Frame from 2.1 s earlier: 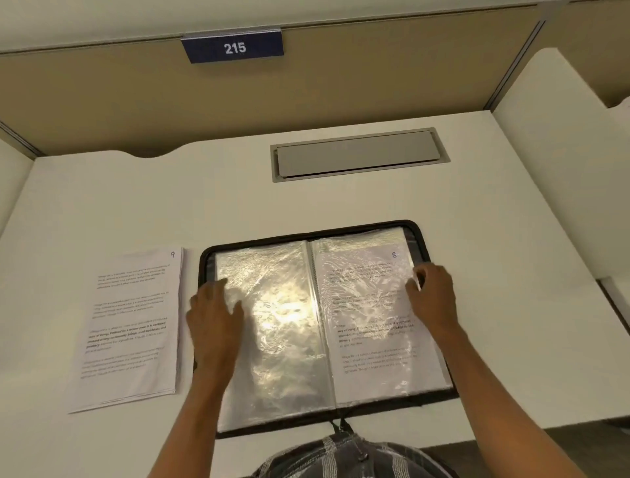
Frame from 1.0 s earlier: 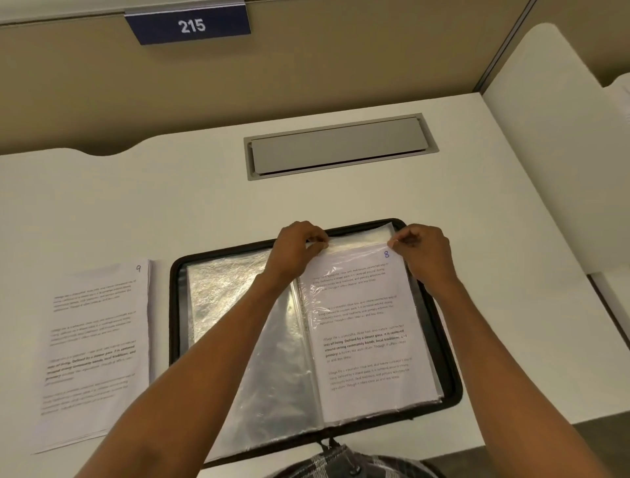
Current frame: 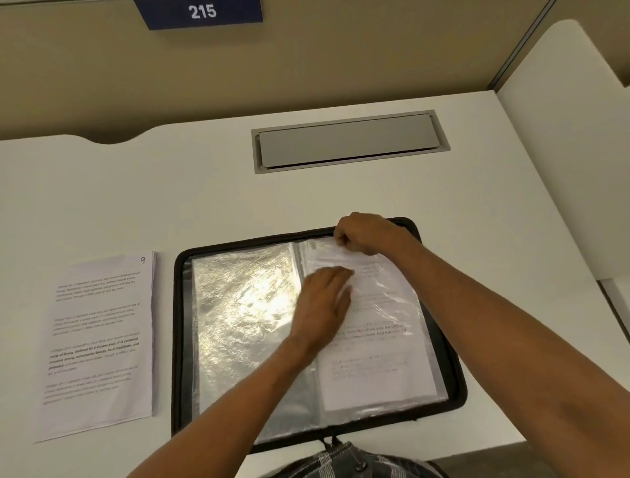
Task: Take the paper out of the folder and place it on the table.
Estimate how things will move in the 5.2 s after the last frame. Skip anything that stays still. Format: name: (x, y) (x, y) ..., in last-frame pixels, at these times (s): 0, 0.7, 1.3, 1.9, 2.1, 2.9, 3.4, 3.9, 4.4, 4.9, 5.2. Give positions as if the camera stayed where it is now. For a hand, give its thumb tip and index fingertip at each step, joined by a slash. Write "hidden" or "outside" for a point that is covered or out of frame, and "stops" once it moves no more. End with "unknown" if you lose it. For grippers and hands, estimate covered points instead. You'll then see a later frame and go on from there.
printed sheet numbered 8: (372, 325) (355, 261) (342, 214) (250, 273) (198, 300) (80, 368) (92, 347) (104, 343) (97, 346) stops
left hand: (350, 291)/(351, 273) (370, 313)/(370, 283) (371, 314)/(371, 284) (232, 276)/(219, 253) (175, 294)/(177, 278) (35, 370)/(41, 368) (42, 346)/(33, 342) (68, 345)/(44, 335) (196, 372)/(178, 342) (223, 379)/(188, 353) (226, 359)/(198, 347)
right hand: (350, 239)/(345, 242) (361, 197)/(354, 202) (368, 155)/(362, 158) (278, 233)/(271, 242) (221, 253)/(220, 261) (146, 359)/(153, 359) (144, 338)/(150, 334) (136, 354)/(143, 311) (249, 341)/(244, 314) (250, 379)/(260, 337) (250, 380)/(259, 336)

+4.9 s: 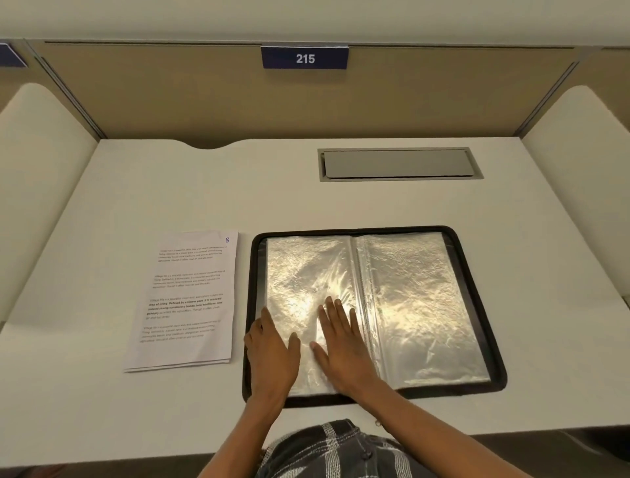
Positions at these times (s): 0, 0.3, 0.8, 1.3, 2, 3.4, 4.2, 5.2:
black zip folder with clear sleeves: (368, 310) (368, 310) (374, 313) (367, 315) (359, 313) (377, 281) (382, 276) (385, 276)
left hand: (293, 334)/(264, 311) (298, 317)/(272, 308) (328, 295)/(325, 290) (422, 327)/(419, 293) (361, 325)/(368, 313) (368, 280)/(362, 257) (328, 276)/(318, 253) (165, 289)/(140, 276)
right hand: (314, 339)/(324, 306) (314, 340)/(323, 306) (340, 291)/(340, 279) (427, 288)/(426, 277) (468, 319)/(471, 304) (422, 275)/(428, 252) (399, 269)/(408, 245) (216, 291)/(234, 267)

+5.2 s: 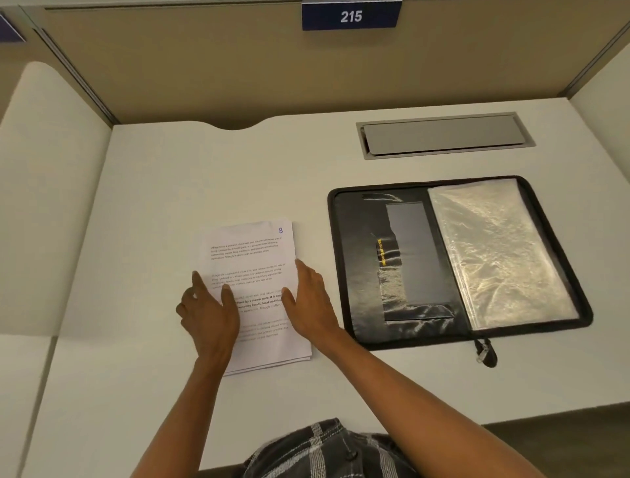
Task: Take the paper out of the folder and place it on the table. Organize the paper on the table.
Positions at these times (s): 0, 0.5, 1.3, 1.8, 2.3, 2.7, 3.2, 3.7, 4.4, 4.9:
printed sheet numbered 8: (256, 296) (266, 297) (280, 298) (284, 305) (323, 292) (351, 252) (334, 183) (284, 180) (282, 177) (276, 179)
printed sheet numbered 9: hidden hidden hidden hidden (261, 314) (281, 308) (284, 305) (286, 312) (257, 308) (262, 310)
stack of printed sheets: (256, 298) (267, 299) (281, 301) (287, 308) (282, 312) (285, 309) (287, 309) (290, 318) (260, 314) (266, 315)
left hand: (225, 289)/(195, 277) (235, 288)/(208, 279) (241, 285)/(247, 281) (253, 291)/(253, 287) (247, 295)/(251, 290) (247, 294)/(251, 291) (246, 292)/(250, 291) (247, 293)/(247, 291) (216, 300)/(220, 288) (224, 306)/(228, 295)
right hand: (283, 288)/(296, 260) (293, 276)/(293, 272) (309, 281)/(310, 265) (323, 288)/(330, 281) (356, 269)/(358, 271) (385, 248)/(389, 240) (367, 195)/(369, 188) (320, 184)/(324, 179) (286, 205)/(290, 182) (301, 271)/(306, 275)

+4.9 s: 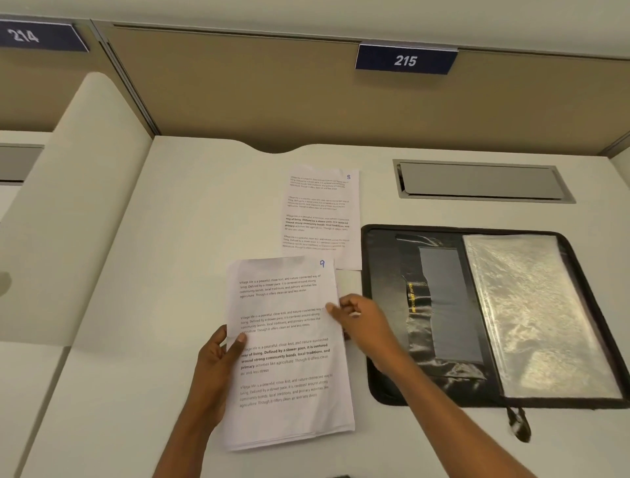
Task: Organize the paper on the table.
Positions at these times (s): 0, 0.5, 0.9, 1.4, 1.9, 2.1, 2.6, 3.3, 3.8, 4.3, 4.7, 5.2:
printed sheet numbered 8: (319, 217) (319, 217) (319, 217) (319, 217) (314, 208) (316, 208) (251, 179) (237, 178) (305, 201) (305, 204) stops
printed sheet numbered 9: (285, 349) (306, 375) (336, 364) (331, 292) (382, 209) (384, 198) (332, 209) (311, 199) (309, 156) stops
stack of printed sheets: (285, 351) (303, 364) stops
left hand: (247, 340)/(252, 327) (257, 363)/(255, 359) (257, 359)/(239, 337) (292, 284)/(298, 287) (303, 224)/(281, 218) (300, 227)/(278, 219) (219, 194)/(200, 189) (211, 203)/(202, 200) (279, 220)/(275, 216) (280, 213)/(273, 215) (289, 221)/(282, 204) (304, 289)/(304, 276)
right hand: (331, 311)/(335, 315) (353, 352)/(359, 352) (376, 339)/(377, 334) (376, 284)/(376, 276) (413, 210)/(416, 201) (412, 196)/(416, 188) (360, 202)/(371, 194) (300, 218)/(301, 194) (321, 200)/(330, 177) (319, 213)/(326, 191) (319, 216)/(327, 193) (335, 298)/(346, 288)

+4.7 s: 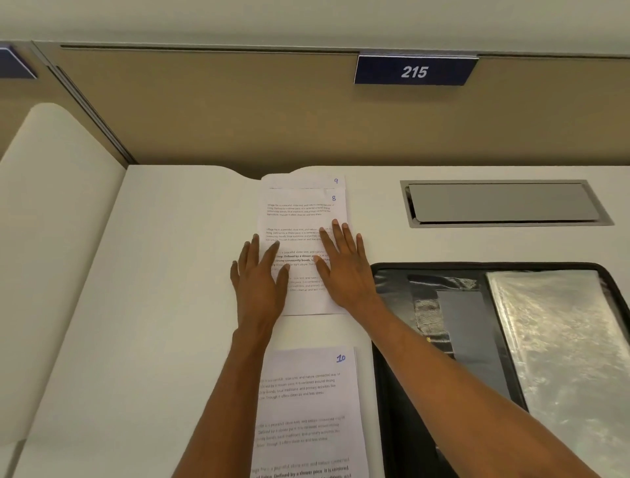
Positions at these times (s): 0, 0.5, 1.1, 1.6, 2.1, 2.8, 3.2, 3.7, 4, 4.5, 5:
printed sheet numbered 8: (303, 251) (304, 259) (304, 259) (304, 259) (304, 259) (292, 204) (261, 241) (180, 203) (123, 221) (233, 274) (295, 254)
printed sheet numbered 9: (303, 181) (303, 181) (303, 181) (303, 181) (303, 181) (297, 185) (280, 166) (161, 100) (78, 96) (224, 175) (298, 175)
printed sheet numbered 10: (307, 419) (307, 419) (311, 454) (327, 383) (327, 312) (313, 283) (318, 268) (295, 234) (295, 227) (304, 206) (298, 161)
left hand: (283, 266)/(275, 245) (302, 353)/(302, 334) (303, 367)/(301, 346) (284, 345)/(275, 327) (271, 283)/(282, 274) (272, 234)/(267, 236) (245, 220)/(241, 219) (122, 183)/(115, 186) (40, 232)/(50, 238) (193, 260)/(187, 258) (258, 233)/(253, 234)
right hand: (318, 257)/(326, 229) (340, 368)/(353, 351) (358, 401)/(364, 409) (407, 349)/(405, 345) (370, 299)/(367, 293) (343, 260)/(350, 239) (349, 250)/(366, 227) (313, 260)/(319, 233) (303, 258)/(305, 231) (307, 230)/(311, 206) (340, 234)/(340, 234)

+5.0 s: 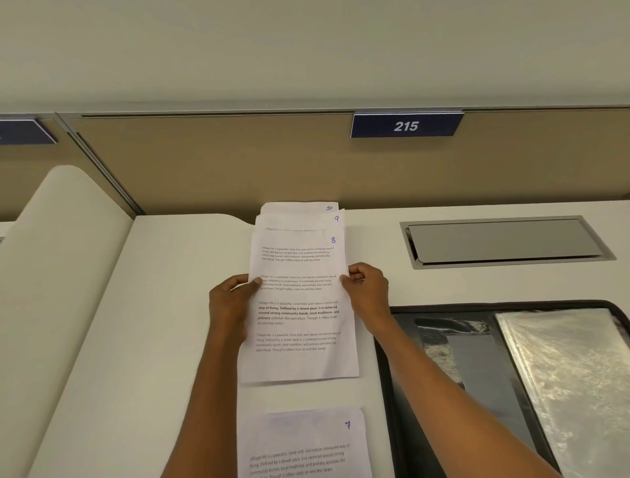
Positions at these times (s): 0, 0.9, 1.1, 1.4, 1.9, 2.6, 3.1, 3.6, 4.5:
printed sheet numbered 8: (299, 301) (298, 286) (297, 288) (299, 286) stops
printed sheet numbered 7: (303, 447) (303, 447) (303, 447) (303, 447) (303, 447) (303, 447) (303, 447) (307, 450) (314, 428)
left hand: (262, 281)/(257, 282) (256, 263)/(249, 257) (258, 264)/(249, 259) (256, 267)/(248, 263) (255, 268)/(244, 257) (246, 273)/(242, 260) (236, 344)/(228, 318) outside/(231, 474) outside
right hand: (343, 278)/(344, 278) (341, 262)/(348, 259) (336, 265)/(346, 259) (338, 264)/(348, 262) (340, 261)/(350, 261) (350, 271)/(360, 268) (347, 364)/(354, 347) outside outside

